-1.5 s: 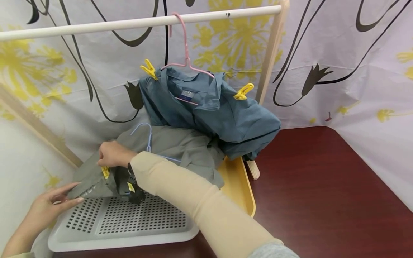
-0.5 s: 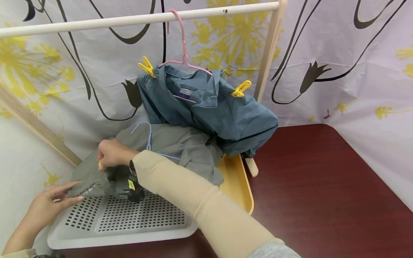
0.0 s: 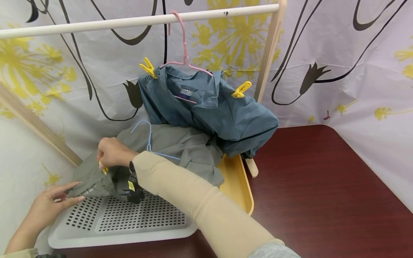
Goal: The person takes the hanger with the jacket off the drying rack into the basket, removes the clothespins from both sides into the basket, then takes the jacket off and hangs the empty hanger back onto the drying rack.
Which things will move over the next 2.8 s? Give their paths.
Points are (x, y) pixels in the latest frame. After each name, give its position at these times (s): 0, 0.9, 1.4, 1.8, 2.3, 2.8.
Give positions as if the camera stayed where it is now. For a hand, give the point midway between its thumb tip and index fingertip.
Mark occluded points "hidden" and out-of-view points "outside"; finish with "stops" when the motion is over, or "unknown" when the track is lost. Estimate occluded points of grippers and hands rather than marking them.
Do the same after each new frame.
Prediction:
gray-green jacket: (164, 148) (162, 143) (161, 141) (137, 171) (143, 165) (135, 164)
yellow clothespin: (103, 168) (104, 163) (102, 158) (111, 155) (126, 152) (144, 151)
right hand: (105, 167) (101, 158) (101, 157) (108, 151) (123, 148) (141, 146)

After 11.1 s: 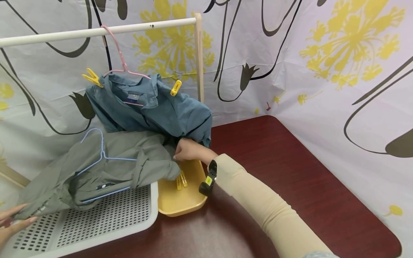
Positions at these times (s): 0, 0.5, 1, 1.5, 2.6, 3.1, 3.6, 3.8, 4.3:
light blue hanger: (103, 157) (103, 157) (103, 157) (103, 157) (103, 157) (102, 156) (93, 155) (89, 153) hidden
right hand: (183, 158) (172, 154) (156, 156) (148, 155) (132, 158) (127, 160) (123, 157) (121, 154) unknown

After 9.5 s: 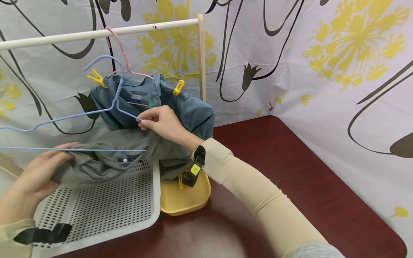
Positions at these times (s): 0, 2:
gray-green jacket: (123, 156) (112, 170)
light blue hanger: (116, 108) (104, 70)
left hand: (82, 150) (106, 218)
right hand: (142, 120) (118, 99)

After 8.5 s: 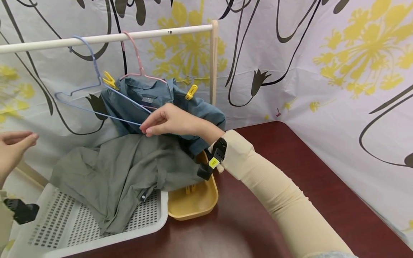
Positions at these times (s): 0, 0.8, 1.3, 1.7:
left hand: (37, 132) (77, 146) (84, 148) (88, 147)
right hand: (148, 131) (156, 149) (153, 142) (152, 139)

